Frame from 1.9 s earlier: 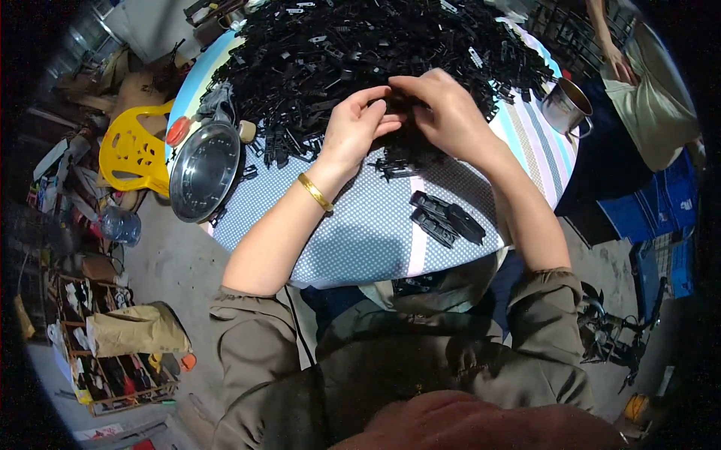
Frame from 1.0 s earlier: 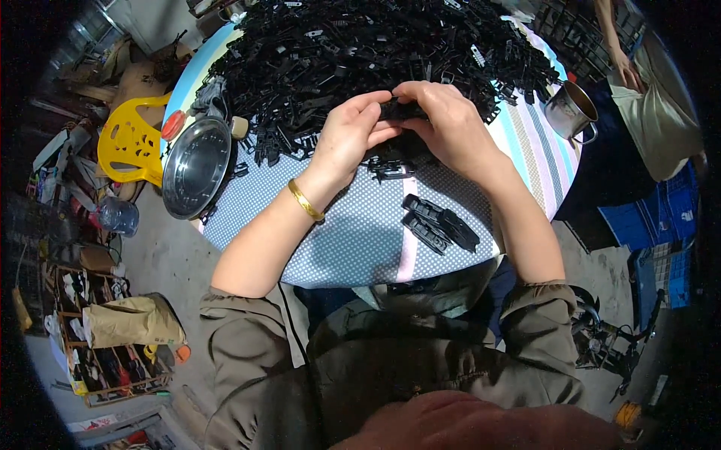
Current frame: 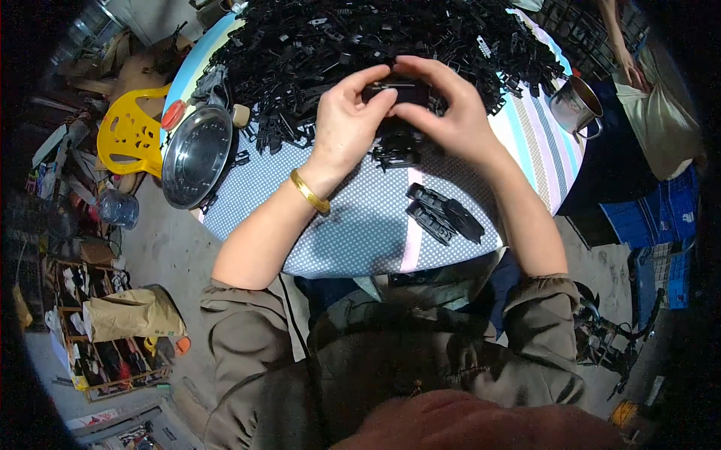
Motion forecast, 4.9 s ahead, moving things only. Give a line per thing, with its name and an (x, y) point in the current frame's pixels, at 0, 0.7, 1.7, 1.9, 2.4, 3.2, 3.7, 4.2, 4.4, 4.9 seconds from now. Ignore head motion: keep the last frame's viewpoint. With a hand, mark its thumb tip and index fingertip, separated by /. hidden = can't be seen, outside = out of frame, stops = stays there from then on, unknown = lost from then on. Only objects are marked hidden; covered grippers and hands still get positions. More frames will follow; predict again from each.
black plastic clip: (397, 92) (446, 192) (464, 191) stops
black plastic clip: hidden hidden (413, 64) (402, 71) (376, 48) (395, 71) (382, 89) (392, 93) (400, 92) (369, 60)
left hand: (393, 97)/(390, 77) (450, 204)/(460, 190) (415, 81)/(410, 65) (404, 78)/(397, 65) (382, 65)/(387, 38) (406, 78)/(404, 61) (394, 97)/(395, 75) (400, 103)/(400, 78) (395, 89)/(400, 72) (349, 60)/(360, 52)
right hand: (403, 109)/(401, 64) (444, 119)/(416, 111) (434, 65)/(428, 54) (452, 51)/(448, 47) (436, 139)/(429, 124) (441, 73)/(434, 55) (422, 106)/(404, 80) (413, 95)/(413, 77) (414, 96)/(411, 74) (406, 136)/(413, 118)

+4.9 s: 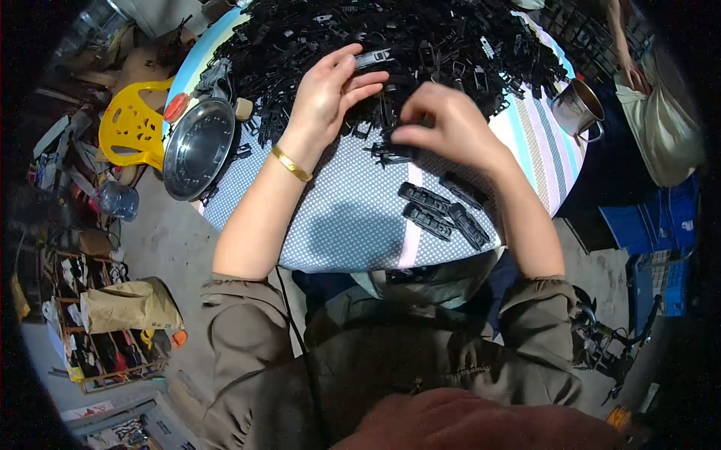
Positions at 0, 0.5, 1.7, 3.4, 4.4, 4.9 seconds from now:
black plastic clip: (372, 57) (394, 84) (399, 91) (431, 179) stops
left hand: (352, 57)/(363, 49) (375, 75)/(383, 71) (394, 82)/(398, 67) (363, 60)/(361, 44) (395, 90)/(394, 56) (393, 95)/(393, 76)
right hand: (407, 133)/(415, 115) (435, 78)/(439, 77) (419, 92)/(408, 74) (436, 194)/(449, 171) (436, 69)/(434, 36) (420, 90)/(416, 78)

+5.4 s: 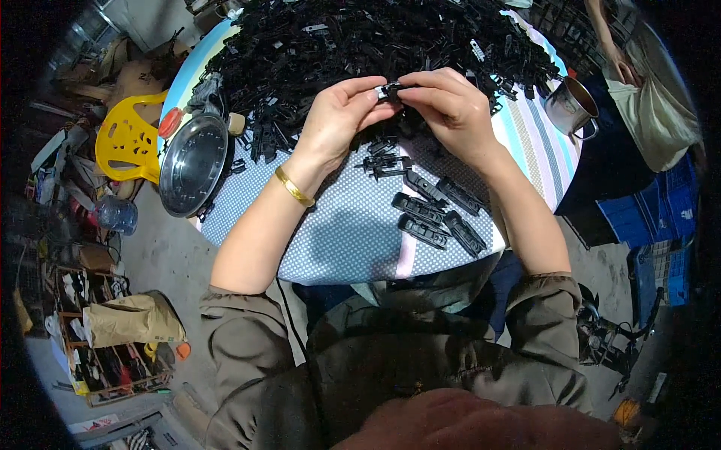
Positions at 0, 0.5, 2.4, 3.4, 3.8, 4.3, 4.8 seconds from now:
black plastic clip: (389, 92) (390, 100) (398, 96) (394, 98) (427, 154) (407, 187) (407, 187)
left hand: (374, 90)/(384, 82) (379, 97)/(387, 87) (379, 97)/(389, 84) (392, 96)/(392, 69) (423, 165)/(434, 143) (334, 85)/(331, 69) (395, 120)/(393, 100)
right hand: (414, 102)/(407, 92) (411, 106)/(403, 95) (417, 93)/(427, 104) (414, 110)/(409, 106) (432, 115)/(452, 122) (430, 112)/(425, 100) (423, 106)/(416, 96)

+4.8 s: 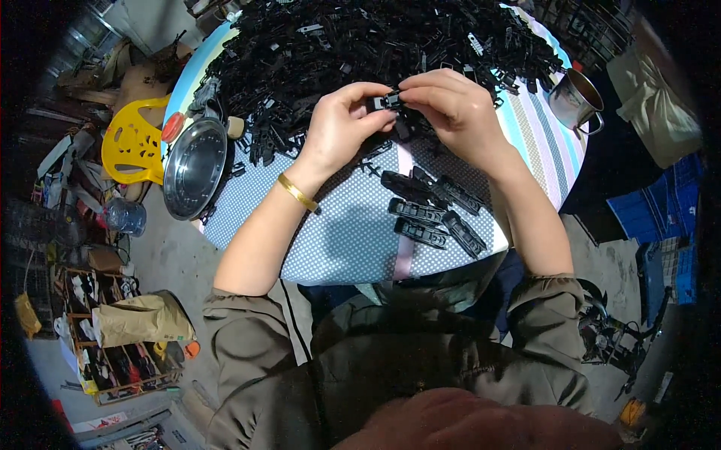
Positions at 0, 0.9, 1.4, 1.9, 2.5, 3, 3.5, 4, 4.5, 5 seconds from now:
black plastic clip: (384, 102) (395, 100) (405, 116) (401, 103) (401, 106) (408, 108) (397, 104) (422, 182) (404, 181) (404, 181)
left hand: (390, 119)/(389, 98) (379, 91)/(396, 78) (390, 109)/(395, 101) (380, 100)/(387, 91) (382, 101)/(397, 94) (392, 104)/(403, 92) (395, 105)/(396, 75) (439, 174)/(442, 169) (440, 126)/(449, 119) (379, 91)/(390, 84)
right hand: (418, 104)/(410, 94) (420, 97)/(408, 76) (450, 126)/(467, 108) (434, 93)/(441, 81) (420, 103)/(417, 70) (406, 118)/(404, 93) (419, 111)/(405, 89) (456, 143)/(459, 123) (452, 81)/(461, 58) (421, 100)/(411, 81)

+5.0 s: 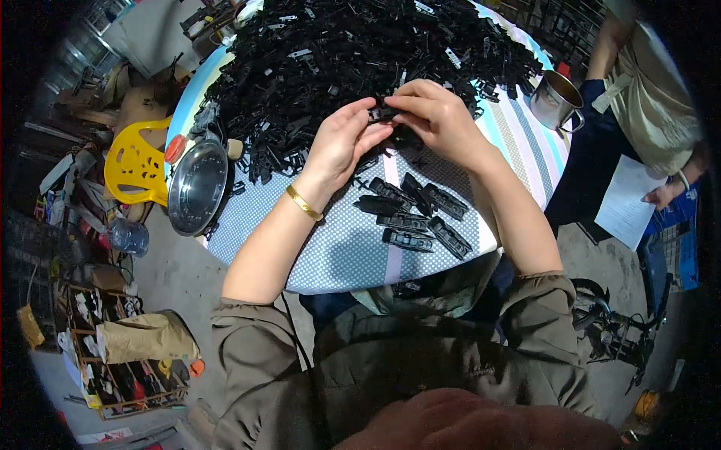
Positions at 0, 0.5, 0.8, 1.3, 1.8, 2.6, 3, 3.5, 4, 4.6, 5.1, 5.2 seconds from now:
black plastic clip: (382, 114) (384, 122) (378, 119) (411, 152) (382, 110) (370, 117) (377, 110) (436, 178) (472, 225) stops
black plastic clip: hidden hidden hidden hidden hidden hidden hidden hidden hidden (367, 80) (354, 91) (371, 111)
left hand: (364, 110)/(374, 102) (373, 114)/(386, 107) (370, 108)/(387, 98) (404, 144)/(410, 134) (358, 108)/(372, 100) (374, 113)/(374, 98) (374, 112)/(373, 92) (426, 185)/(439, 165) (380, 74)/(367, 60) (360, 92)/(353, 71) (360, 103)/(359, 86) (369, 113)/(378, 96)
right hand: (402, 116)/(391, 98) (392, 128)/(383, 110) (389, 122)/(381, 105) (452, 59)/(461, 55) (417, 88)/(413, 65) (394, 128)/(377, 107) (390, 116)/(380, 100) (461, 81)/(463, 64) (459, 68)/(454, 55) (431, 75)/(429, 64) (401, 95)/(403, 93) (404, 88)/(403, 94)

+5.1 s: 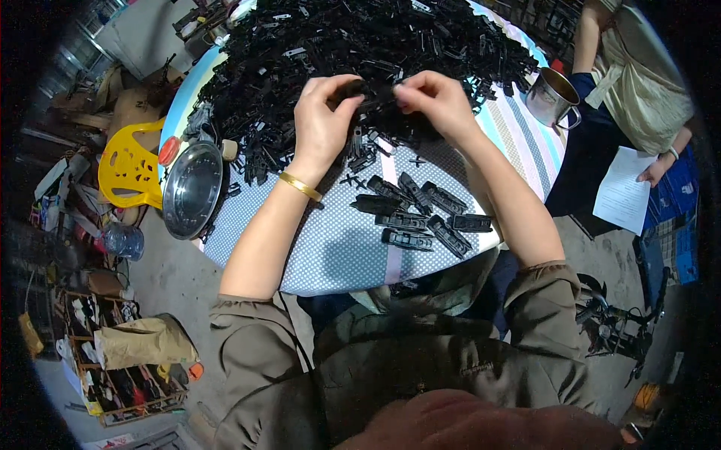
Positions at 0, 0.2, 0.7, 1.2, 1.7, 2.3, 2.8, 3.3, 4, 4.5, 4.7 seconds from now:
black plastic clip: (351, 89) (369, 109) (375, 108) (381, 118) (370, 95) (390, 119) (388, 121) (382, 111) (433, 219) stops
left hand: (357, 101)/(356, 84) (366, 111)/(376, 94) (367, 111)/(369, 93) (373, 113)/(374, 99) (351, 95)/(359, 87) (368, 113)/(382, 104) (376, 117)/(389, 106) (380, 113)/(374, 79) (412, 158)/(423, 145) (347, 80)/(355, 72) (347, 67)/(345, 55)
right hand: (398, 93)/(400, 91) (402, 85)/(401, 92) (390, 101)/(404, 107) (385, 113)/(407, 116) (447, 127)/(449, 120) (402, 129)/(387, 98) (399, 132)/(380, 107) (398, 119)/(388, 105) (476, 88)/(487, 84) (486, 102)/(482, 88) (483, 90)/(485, 75)

